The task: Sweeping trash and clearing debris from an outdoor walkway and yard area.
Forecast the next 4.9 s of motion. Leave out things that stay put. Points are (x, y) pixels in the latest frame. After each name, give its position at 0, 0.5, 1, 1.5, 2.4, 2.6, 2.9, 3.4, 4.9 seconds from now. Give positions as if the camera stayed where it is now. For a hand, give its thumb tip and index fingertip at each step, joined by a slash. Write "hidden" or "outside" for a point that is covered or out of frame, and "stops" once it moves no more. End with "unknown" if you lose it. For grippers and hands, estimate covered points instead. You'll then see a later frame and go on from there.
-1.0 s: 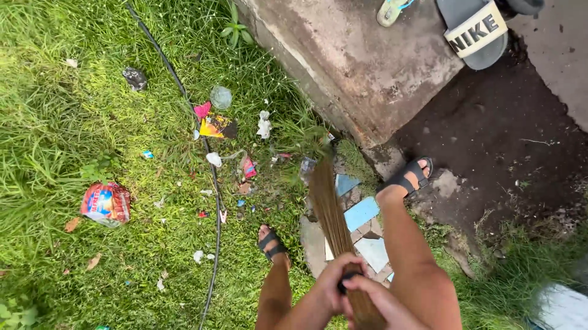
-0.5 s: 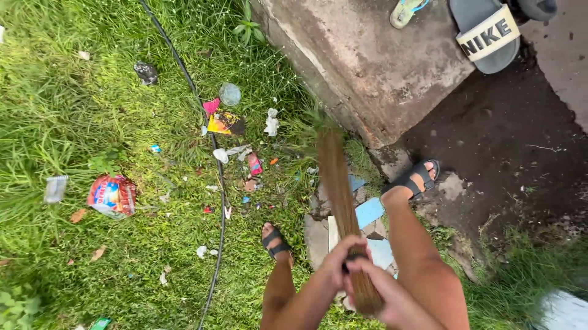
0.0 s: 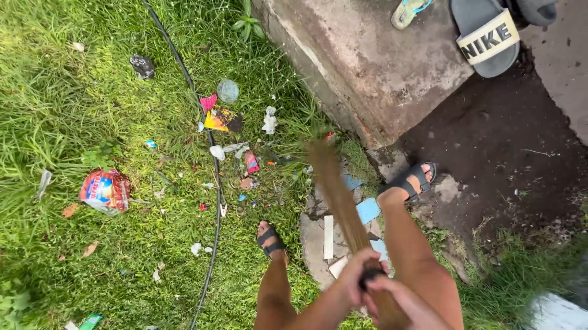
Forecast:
brown stick broom: (351, 229) (329, 230) (288, 224) (336, 198) (357, 215) (351, 197) (311, 212) (254, 172) (313, 205)
crumpled white tissue: (269, 120) (269, 120) (269, 120) (269, 120) (269, 120) (269, 120) (269, 120) (269, 120) (255, 142)
left hand: (372, 251)/(375, 257) (351, 254)/(354, 259) (325, 253)/(334, 262) (355, 221)/(361, 228) (378, 257)/(384, 265) (365, 197)/(367, 206) (327, 235)/(329, 234) (244, 186)/(255, 183) (329, 222)/(338, 230)
right hand: (370, 284)/(370, 297) (359, 285)/(357, 294) (334, 291)/(337, 302) (356, 252)/(356, 257) (362, 257)/(359, 263) (359, 219)/(358, 223) (319, 271)/(317, 263) (328, 160)/(329, 150) (318, 250)/(315, 253)

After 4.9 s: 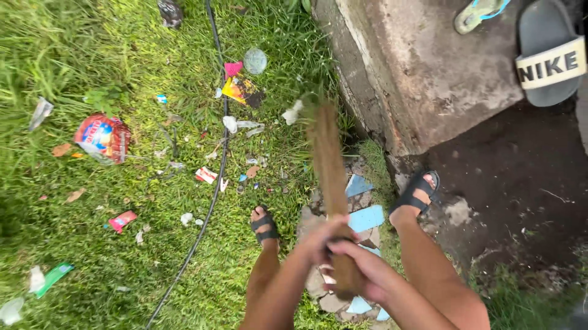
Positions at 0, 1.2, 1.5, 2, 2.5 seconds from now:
brown stick broom: (334, 197) (253, 239) (334, 250) (315, 243) (273, 265)
crumpled white tissue: (292, 113) (44, 175) stops
translucent plastic strip: (249, 126) (80, 212) (74, 218) stops
left hand: (348, 219)/(353, 229) (308, 257)/(315, 262) (335, 272)/(338, 284) (306, 267)/(314, 272) (277, 278)/(283, 279)
right hand: (334, 247)/(327, 249) (325, 281)/(324, 290) (312, 300)/(309, 307) (288, 293)/(288, 295) (252, 305)/(252, 313)

